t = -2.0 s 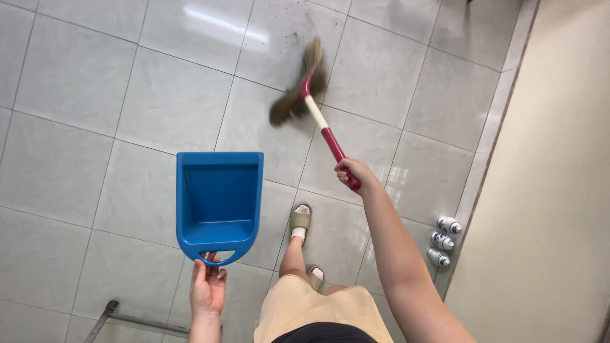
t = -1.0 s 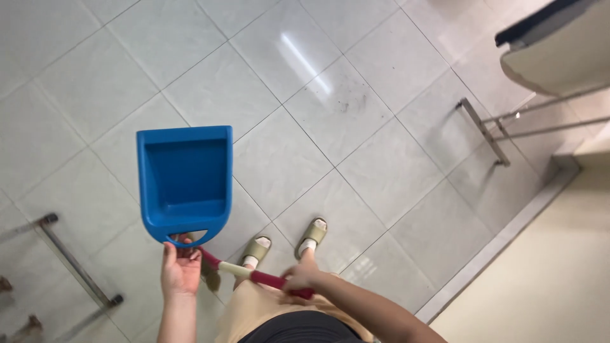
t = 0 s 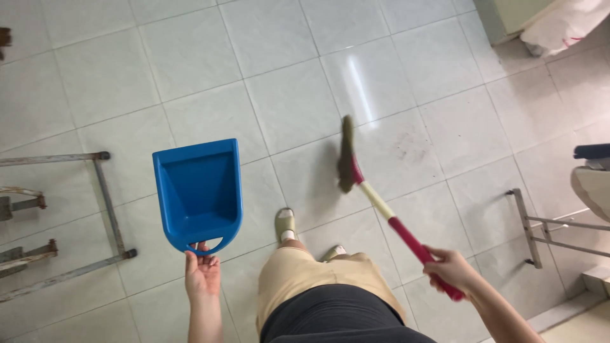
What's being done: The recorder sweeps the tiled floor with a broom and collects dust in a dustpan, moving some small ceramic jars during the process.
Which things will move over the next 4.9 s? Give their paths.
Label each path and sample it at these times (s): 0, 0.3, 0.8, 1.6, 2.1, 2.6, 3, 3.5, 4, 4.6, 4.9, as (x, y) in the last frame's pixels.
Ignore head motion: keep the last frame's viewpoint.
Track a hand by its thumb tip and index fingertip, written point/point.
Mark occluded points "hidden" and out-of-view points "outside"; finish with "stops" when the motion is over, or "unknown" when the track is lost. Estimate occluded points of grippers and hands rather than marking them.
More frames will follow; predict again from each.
grass broom with red and cream handle: (370, 192) (252, 228) (264, 150) (433, 83) (280, 30) outside (462, 58) outside outside (547, 13) outside
blue plastic dustpan: (198, 194) (171, 168) (207, 145) (286, 40) outside outside outside outside outside outside outside
left hand: (185, 250)/(195, 242) (160, 226)/(170, 218) (193, 198)/(204, 192) (256, 72)/(265, 73) (217, 19)/(227, 19) (240, 12)/(248, 17) outside outside outside outside outside
right hand: (427, 270)/(425, 248) (318, 257)/(304, 246) (309, 172)/(303, 166) (474, 142)/(472, 136) (311, 47)/(303, 48) (370, 20)/(366, 22) (490, 97)/(483, 107) (514, 22)/(507, 31) outside (527, 35)/(521, 43) (507, 3)/(503, 21)

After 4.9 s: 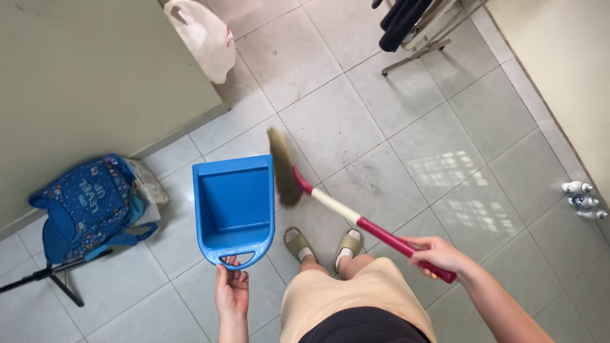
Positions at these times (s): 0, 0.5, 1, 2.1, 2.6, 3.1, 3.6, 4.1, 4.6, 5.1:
grass broom with red and cream handle: (324, 198) (344, 157) (402, 195) (400, 190) (326, 69) (379, 79) (442, 149) (568, 231) outside outside
blue plastic dustpan: (234, 209) (247, 247) (297, 207) (284, 161) (243, 170) (284, 126) (390, 106) (485, 151) (554, 154) outside
left hand: (218, 265)/(224, 256) (242, 311)/(247, 300) (276, 254)/(281, 249) (256, 200)/(261, 198) (219, 212)/(225, 208) (255, 160)/(261, 158) (353, 126)/(360, 127) (450, 159)/(454, 162) (530, 152)/(530, 157) outside
right hand: (413, 259)/(398, 236) (393, 182)/(386, 169) (471, 295)/(462, 269) (414, 235)/(413, 238) (342, 125)/(339, 120) (415, 166)/(410, 153) (455, 236)/(444, 222) (586, 326)/(570, 302) outside outside

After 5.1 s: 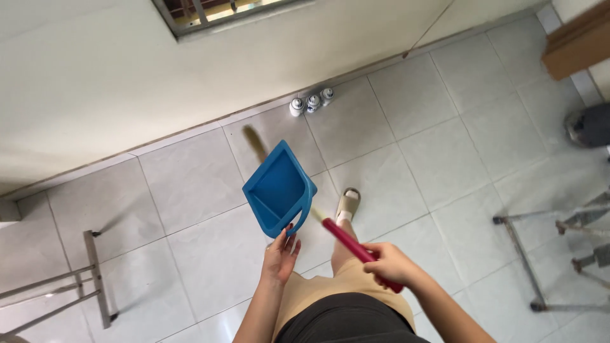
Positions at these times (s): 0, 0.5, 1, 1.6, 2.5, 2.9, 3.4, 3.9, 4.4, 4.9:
grass broom with red and cream handle: (319, 217) (265, 164) (271, 154) (282, 160) (280, 163) (281, 162) (283, 158) (289, 154) (286, 156) (282, 163)
blue plastic dustpan: (279, 190) (283, 148) (281, 131) (307, 137) stops
blue and white ceramic jar: (326, 96) (326, 96) (326, 96) (326, 96) (326, 96) (323, 96) (341, 100) (364, 87) (358, 81) (358, 81)
blue and white ceramic jar lid: (328, 92) (328, 92) (328, 92) (328, 92) (328, 89) (325, 93) (344, 97) (368, 84) stops
left hand: (283, 232)/(288, 226) (303, 174)/(307, 173) (308, 146)/(309, 145) (325, 151)/(327, 149) stops
right hand: (370, 270)/(357, 246) (360, 167)/(340, 165) (347, 117)/(344, 118) (334, 101)/(330, 83) (330, 98)/(326, 85) (327, 104)/(321, 89) (344, 107)/(342, 94) (366, 93)/(369, 78) (315, 101)/(313, 91) (316, 89)/(318, 88)

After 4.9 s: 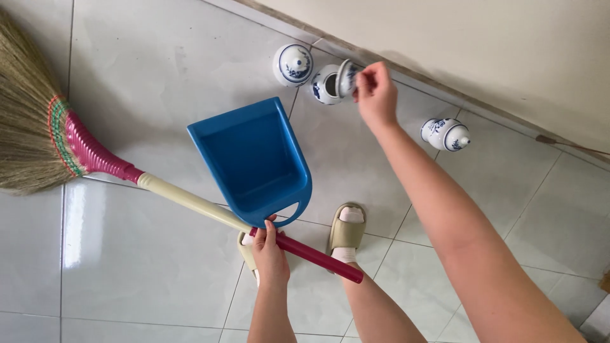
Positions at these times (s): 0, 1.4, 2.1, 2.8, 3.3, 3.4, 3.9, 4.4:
blue and white ceramic jar: (327, 86) (371, 130) (414, 123) stops
white ceramic jar: (292, 66) (292, 66) (292, 66) (292, 66) (292, 66) (292, 66) (291, 74) (331, 115)
blue and white ceramic jar lid: (348, 79) (382, 132) (424, 125) stops
blue and white ceramic jar lid: (296, 64) (296, 64) (296, 67) (294, 72) (322, 54) (311, 61) (298, 72) (339, 116)
right hand: (358, 74)/(363, 76) (368, 142)/(384, 116) (292, 76)/(303, 53) (294, 93)/(287, 56) (310, 68)/(318, 34) (300, 77)/(307, 39) (294, 93)/(293, 53) (330, 134)/(333, 101)

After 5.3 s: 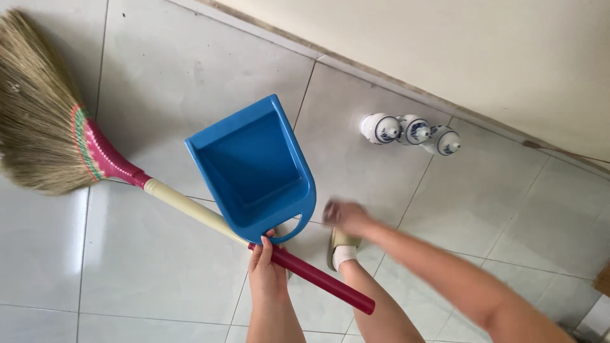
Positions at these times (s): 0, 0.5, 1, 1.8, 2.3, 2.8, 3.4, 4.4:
grass broom with red and cream handle: (152, 187) (125, 259) outside outside outside (207, 275) outside hidden
blue plastic dustpan: (254, 169) (237, 223) outside outside outside outside hidden outside
left hand: (261, 236)/(267, 230) (236, 330)/(251, 318) outside outside outside outside unknown
right hand: (323, 222)/(326, 215) outside outside outside outside outside unknown

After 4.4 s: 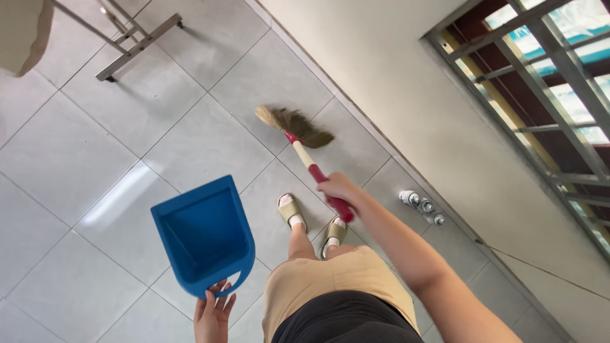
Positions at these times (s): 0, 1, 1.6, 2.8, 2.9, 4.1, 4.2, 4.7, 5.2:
grass broom with red and cream handle: (301, 152) (374, 208) (167, 169) (195, 70) (177, 61) (50, 104) (42, 109) (42, 94) (199, 152)
blue plastic dustpan: (204, 235) (211, 237) (224, 311) (168, 211) (165, 210) (226, 253) (239, 250) (230, 255) (281, 269)
left hand: (207, 290)/(214, 283) (200, 283)/(210, 276) outside (191, 257)/(195, 248) (190, 254)/(196, 243) (269, 268)/(273, 265) (278, 263)/(282, 262) (285, 254)/(280, 248) (337, 259)/(329, 252)
right hand: (319, 187)/(323, 193) (400, 229)/(406, 232) (228, 182)/(229, 182) (242, 67)/(245, 70) (238, 55)/(242, 59) (88, 90)/(93, 89) (81, 93)/(88, 91) (114, 51)/(119, 51) (261, 42)/(254, 55)

